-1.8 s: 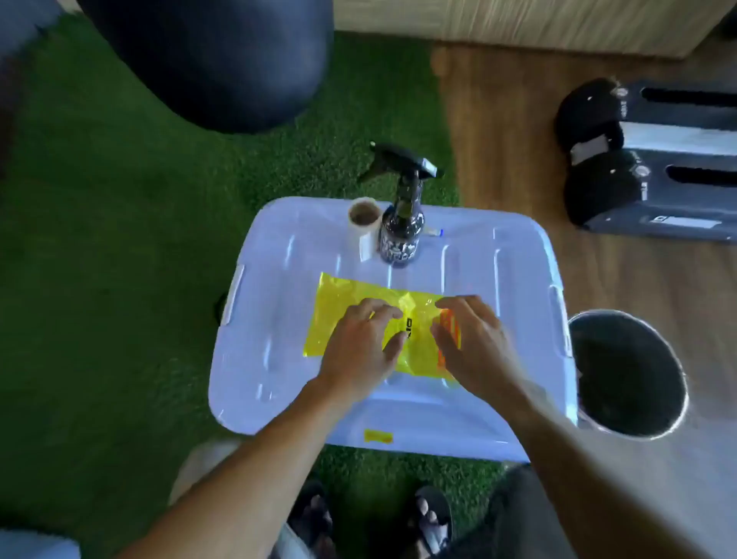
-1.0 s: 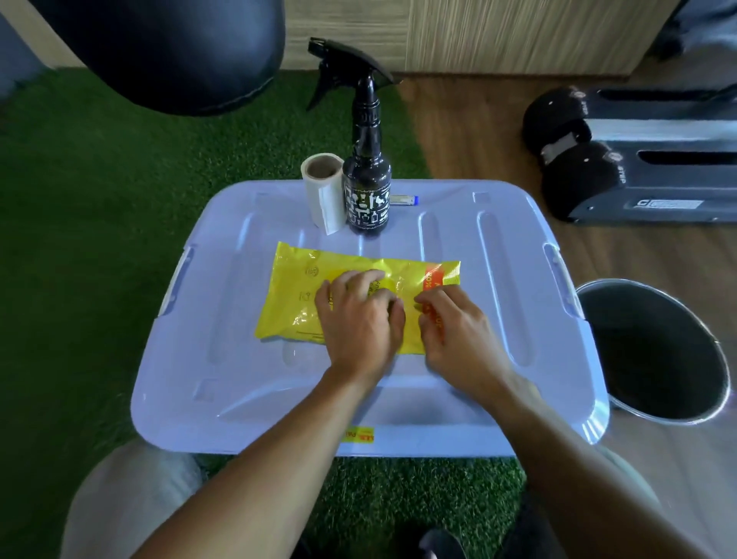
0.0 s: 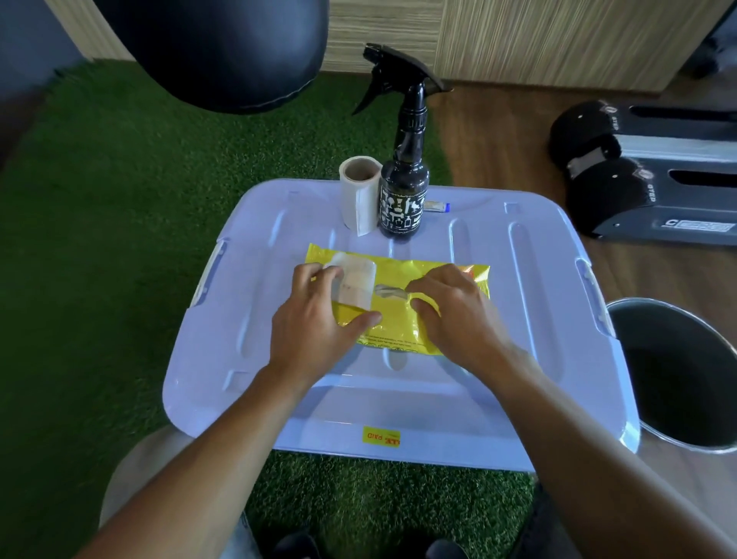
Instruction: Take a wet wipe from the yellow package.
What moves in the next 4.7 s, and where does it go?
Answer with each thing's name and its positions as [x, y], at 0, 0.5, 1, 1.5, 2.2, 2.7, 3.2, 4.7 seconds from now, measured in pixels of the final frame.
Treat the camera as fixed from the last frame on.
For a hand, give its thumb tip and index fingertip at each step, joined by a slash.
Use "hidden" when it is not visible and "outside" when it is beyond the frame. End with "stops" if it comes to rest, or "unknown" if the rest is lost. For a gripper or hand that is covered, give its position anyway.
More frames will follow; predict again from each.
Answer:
yellow wet wipe package: [394, 302] [396, 300] [395, 300] [395, 300] [394, 301] [393, 301] [394, 301] [406, 293]
white wet wipe: hidden [389, 293] [389, 290] [389, 290] [388, 289] [402, 284] [464, 284] [509, 236]
left hand: [381, 314]/[340, 274] [379, 317]/[340, 269] [380, 316]/[340, 272] [381, 315]/[341, 271] [379, 317]/[339, 269] [378, 318]/[339, 270] [424, 329]/[419, 272] [524, 209]/[493, 184]
right hand: [416, 301]/[407, 290] [404, 296]/[399, 292] [409, 296]/[403, 295] [402, 293]/[400, 293] [393, 288]/[397, 286] [419, 291]/[416, 287] [473, 287]/[474, 280] [529, 221]/[515, 218]

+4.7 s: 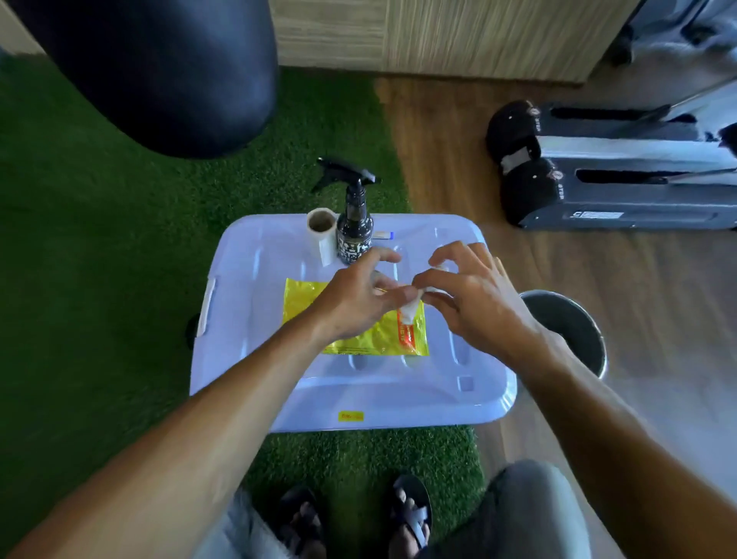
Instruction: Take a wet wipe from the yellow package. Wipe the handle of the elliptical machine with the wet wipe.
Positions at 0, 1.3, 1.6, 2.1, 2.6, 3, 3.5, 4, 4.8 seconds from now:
white wet wipe: [412, 302] hidden hidden hidden hidden hidden hidden hidden outside

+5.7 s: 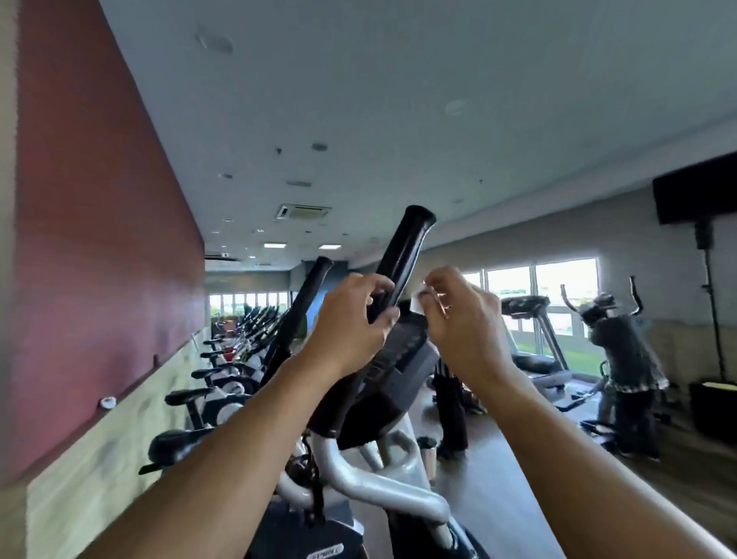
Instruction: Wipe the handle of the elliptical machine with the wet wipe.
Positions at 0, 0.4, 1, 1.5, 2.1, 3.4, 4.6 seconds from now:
white wet wipe: [424, 294] [423, 249] [424, 221] [417, 249] [406, 263] [391, 290] [384, 318]
left hand: [398, 311]/[396, 288] [394, 254]/[394, 232] [405, 247]/[411, 215] [402, 255]/[407, 220] [392, 272]/[401, 232] [384, 292]/[389, 247] [375, 317]/[381, 270]
right hand: [424, 292]/[426, 287] [423, 248]/[419, 243] [428, 221]/[428, 210] [418, 251]/[416, 240] [414, 265]/[408, 255] [398, 293]/[386, 282] [387, 323]/[379, 309]

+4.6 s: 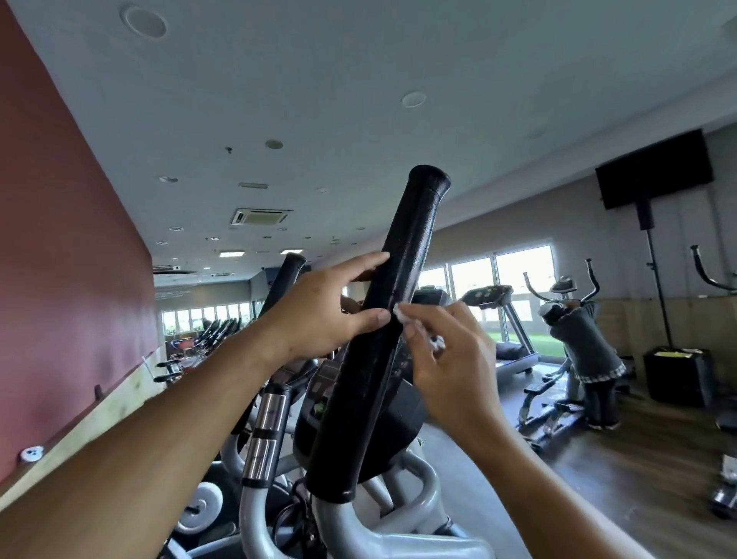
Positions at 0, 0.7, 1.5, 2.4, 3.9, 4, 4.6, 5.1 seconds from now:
white wet wipe: [404, 316] [386, 298] [379, 357] [408, 308] [355, 374] [347, 416] [377, 390] [395, 382]
left hand: [392, 315]/[394, 249] [376, 354]/[379, 278] [368, 375]/[370, 294] [359, 407]/[366, 321] [338, 465]/[344, 366] [336, 469]/[344, 368] [333, 492]/[340, 382] [332, 501]/[340, 381]
right hand: [409, 323]/[397, 303] [400, 299]/[386, 287] [395, 358]/[380, 342] [415, 310]/[402, 298] [364, 376]/[359, 365] [361, 421]/[352, 406] [388, 395]/[374, 382] [399, 386]/[388, 369]

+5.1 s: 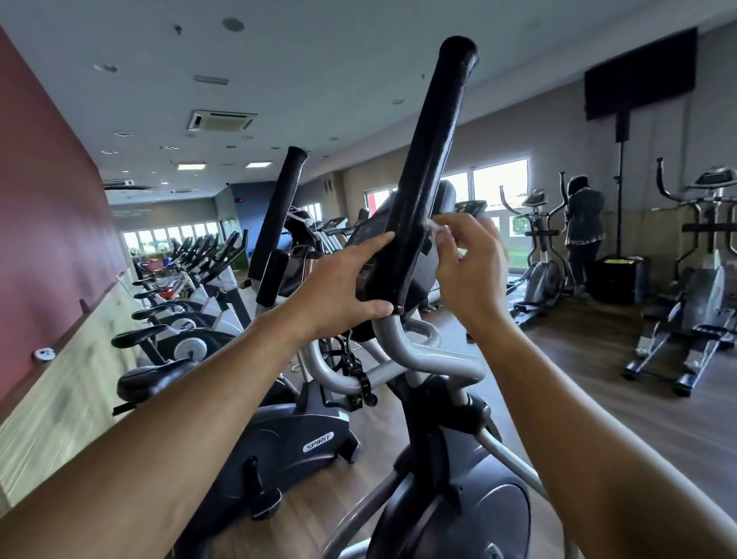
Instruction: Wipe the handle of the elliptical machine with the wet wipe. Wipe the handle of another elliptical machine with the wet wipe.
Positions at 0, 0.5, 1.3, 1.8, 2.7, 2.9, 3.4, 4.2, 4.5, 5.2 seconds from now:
white wet wipe: [436, 227] [402, 318] [398, 288] [406, 299] [404, 278] [388, 306] [387, 302] outside hidden outside
left hand: [392, 309]/[393, 228] [387, 317]/[391, 234] [383, 318]/[383, 240] [389, 319]/[386, 238] [391, 318]/[389, 242] [391, 320]/[385, 250] [388, 311]/[377, 260] outside unknown
right hand: [440, 230]/[432, 217] [410, 317]/[397, 309] [412, 290]/[403, 277] [424, 306]/[406, 291] [411, 280]/[398, 266] [402, 307]/[390, 297] [401, 307]/[391, 295] unknown

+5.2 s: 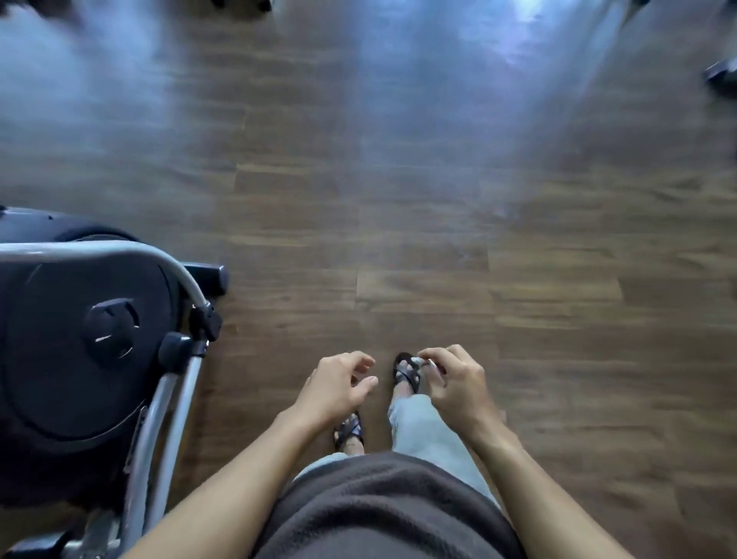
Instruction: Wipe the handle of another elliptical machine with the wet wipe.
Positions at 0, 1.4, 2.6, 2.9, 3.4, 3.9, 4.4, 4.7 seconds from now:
white wet wipe: [423, 362] [236, 6] outside outside outside outside outside outside
left hand: [379, 380]/[376, 369] [215, 30]/[213, 31] outside outside outside outside outside outside
right hand: [428, 366]/[421, 359] [243, 8]/[235, 5] outside outside outside outside outside outside

